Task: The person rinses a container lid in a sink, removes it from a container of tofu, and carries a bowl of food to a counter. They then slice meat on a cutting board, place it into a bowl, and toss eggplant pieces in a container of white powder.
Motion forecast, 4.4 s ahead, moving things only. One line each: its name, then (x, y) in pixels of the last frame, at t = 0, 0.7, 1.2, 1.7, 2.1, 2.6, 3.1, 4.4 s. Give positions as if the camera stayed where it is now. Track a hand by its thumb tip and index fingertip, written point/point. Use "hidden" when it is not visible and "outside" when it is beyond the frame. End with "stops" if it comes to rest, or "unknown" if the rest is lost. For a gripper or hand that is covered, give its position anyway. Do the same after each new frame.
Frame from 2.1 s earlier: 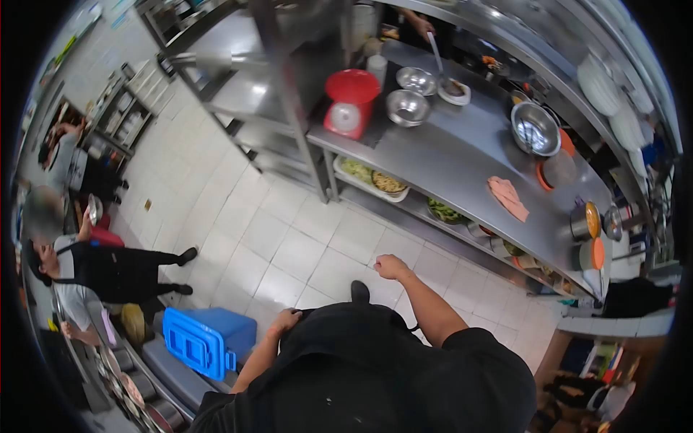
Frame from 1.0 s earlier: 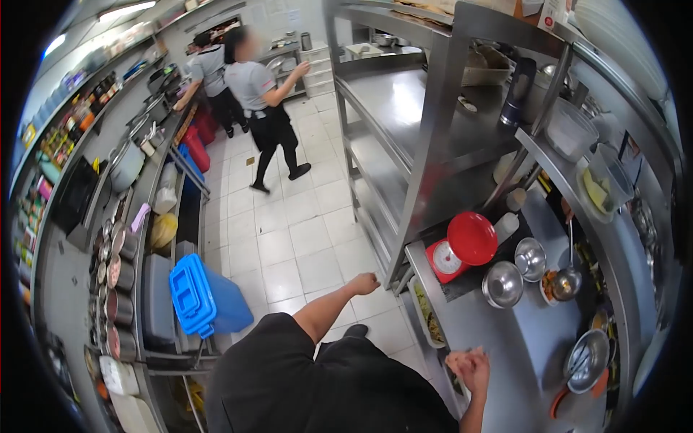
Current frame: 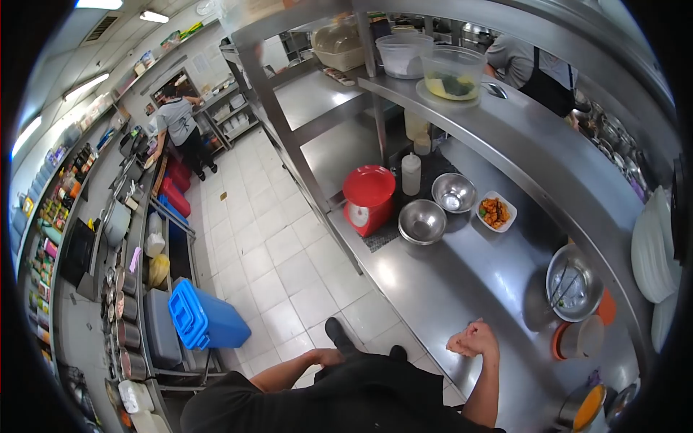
left hand: (345, 366)/(343, 371) (354, 355)/(343, 353) stops

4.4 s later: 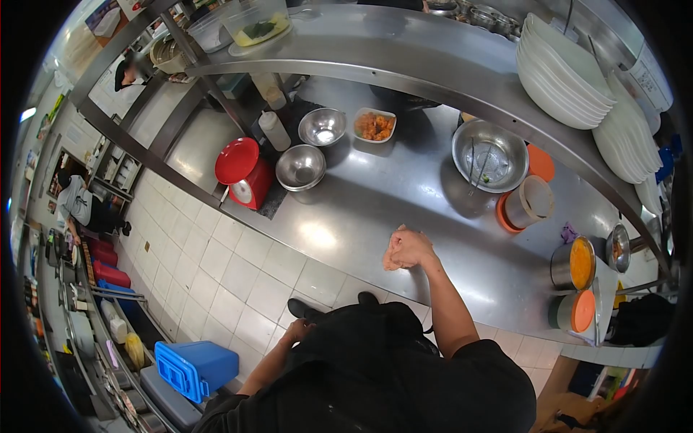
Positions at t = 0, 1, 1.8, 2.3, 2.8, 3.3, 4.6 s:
white bowl of orange stir-fry: (375, 127) (375, 127) (375, 127) (375, 127) (373, 126) (370, 192) (95, 263)
left hand: (316, 325)/(309, 325) (316, 324)/(308, 326) (316, 325)/(308, 328) (309, 324)/(302, 332) (287, 352)/(284, 358) (241, 336)/(242, 342) (109, 276)/(112, 274)
right hand: (399, 261)/(398, 250) (398, 259)/(397, 249) (398, 258)/(397, 248) (390, 172)/(394, 171) (383, 139)/(382, 142) (393, 203)/(393, 208) (108, 253)/(111, 253)

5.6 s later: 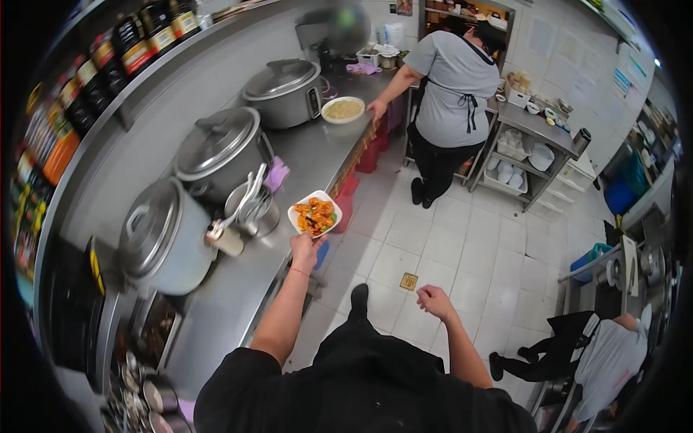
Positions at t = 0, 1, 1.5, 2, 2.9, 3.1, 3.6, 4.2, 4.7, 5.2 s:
white bowl of orange stir-fry: (315, 214) (334, 126) hidden hidden hidden hidden hidden hidden hidden hidden
left hand: (313, 231)/(314, 227) (437, 237)/(434, 240) (426, 381)/(429, 373) outside unknown
right hand: (418, 291)/(417, 294) (407, 368)/(404, 369) outside outside unknown

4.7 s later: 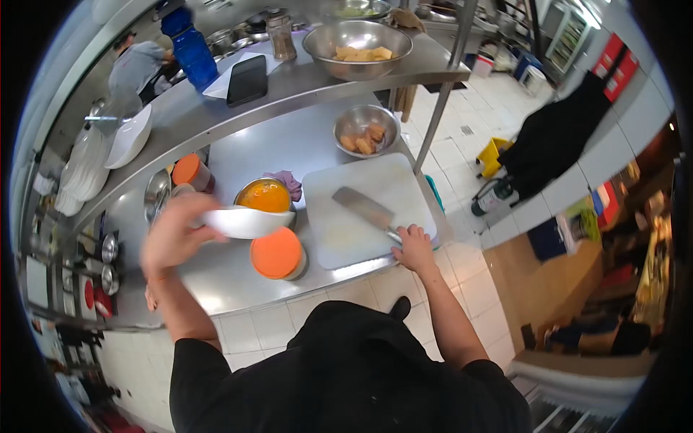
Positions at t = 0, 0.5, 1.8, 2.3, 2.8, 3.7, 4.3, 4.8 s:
empty white square bowl: (247, 222) (326, 180) stops
steel cleaver: (368, 210) (414, 213) (418, 198) (428, 198) (422, 193) (404, 216) (405, 201) (412, 198)
perforated steel bowl: (366, 131) (366, 131) (372, 141) (375, 166) (376, 131) (364, 131) stops
piece of cooked pork belly: (376, 132) (376, 132) hidden (363, 177) (381, 228) (381, 228) (381, 228) (390, 223)
piece of cooked pork belly: (365, 145) (365, 145) hidden (385, 185) (404, 187) (368, 211) (346, 225) (348, 229)
piece of cooked pork belly: (349, 142) (349, 142) hidden (351, 203) (338, 238) stops
piece of cooked pork belly: hidden hidden hidden (355, 185) (343, 209) stops
left hand: (222, 243)/(219, 211) (330, 202)/(331, 197) (346, 128)/(343, 130) (345, 181)/(340, 175) (352, 153)/(350, 145) (383, 228)/(383, 207) (379, 235)/(375, 213) (395, 226)/(394, 208)
right hand: (397, 247)/(401, 231) (445, 236)/(444, 224) (437, 221)/(435, 223) (446, 215)/(447, 220) (446, 214)/(448, 216) (422, 236)/(423, 234) (433, 227)/(432, 220) (438, 223)/(438, 214)

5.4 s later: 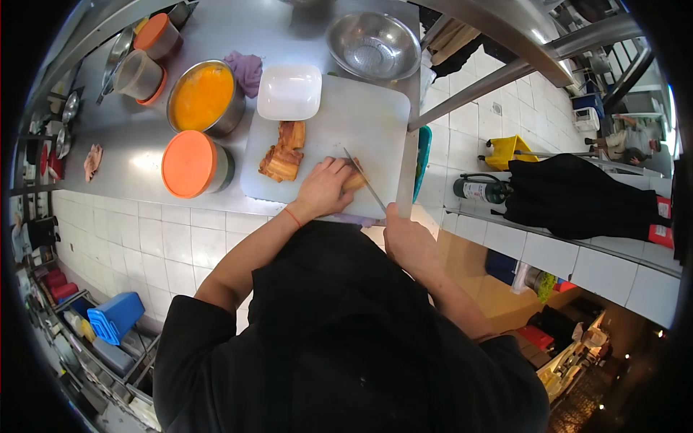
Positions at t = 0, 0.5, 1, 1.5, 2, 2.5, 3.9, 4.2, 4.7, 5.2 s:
steel cleaver: (366, 182) (356, 171) (352, 173) (363, 166) (380, 151) (369, 160) (342, 161) (350, 171) (343, 169) (343, 173)
piece of cooked pork belly: (353, 179) (353, 176) (353, 175) (350, 176) (361, 148) (361, 131) stops
piece of cooked pork belly: (286, 162) (286, 162) (286, 162) (286, 162) (286, 162) hidden (349, 176) stops
left hand: (351, 192)/(351, 171) (347, 193)/(346, 174) (343, 194)/(344, 178) (346, 196)/(339, 169) (357, 165)/(353, 137) (304, 176)/(290, 140) (350, 195)/(344, 172) (343, 195)/(343, 174) (341, 197)/(341, 178) (340, 197)/(337, 172)
right hand: (386, 229)/(396, 219) (380, 218)/(384, 205) (377, 220)/(380, 210) (383, 215)/(388, 204) (398, 193)/(402, 180) (394, 202)/(400, 198) (365, 201)/(369, 194) (380, 218)/(383, 209) (374, 215)/(376, 207) (364, 211)/(365, 200)

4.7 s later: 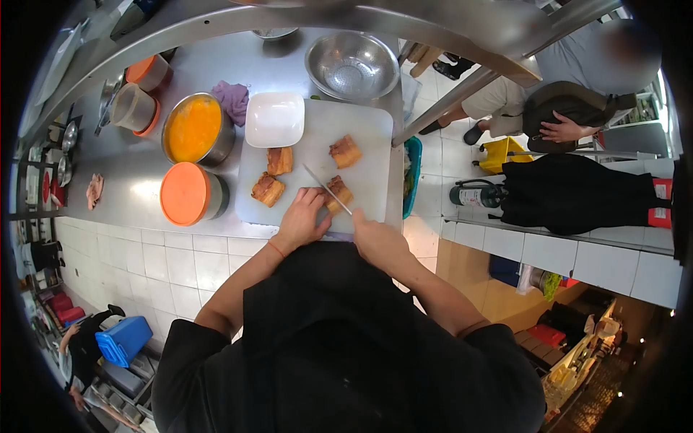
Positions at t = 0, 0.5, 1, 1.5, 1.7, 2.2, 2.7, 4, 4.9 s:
steel cleaver: (328, 191) (330, 194) (361, 218) (338, 206) (343, 207) (332, 194) (406, 151) (402, 200) (387, 222)
piece of cooked pork belly: (337, 195) (339, 195) (342, 195) (340, 196) (340, 193) (336, 194) (338, 188) (350, 194) (350, 157)
left hand: (329, 217)/(328, 199) (330, 217)/(324, 194) (331, 219)/(334, 188) (332, 219)/(334, 187) (330, 216)/(332, 185) (330, 216)/(324, 182) (329, 207)/(352, 191) (334, 203)/(360, 185) (333, 162)/(361, 149)
right hand: (362, 232)/(362, 225) (353, 229)/(354, 218) (374, 238)/(372, 223) (459, 274)/(435, 243) (399, 260)/(383, 231) (360, 232)/(368, 229) (404, 196)/(408, 193) (415, 222)/(416, 236) (404, 246)/(404, 255)

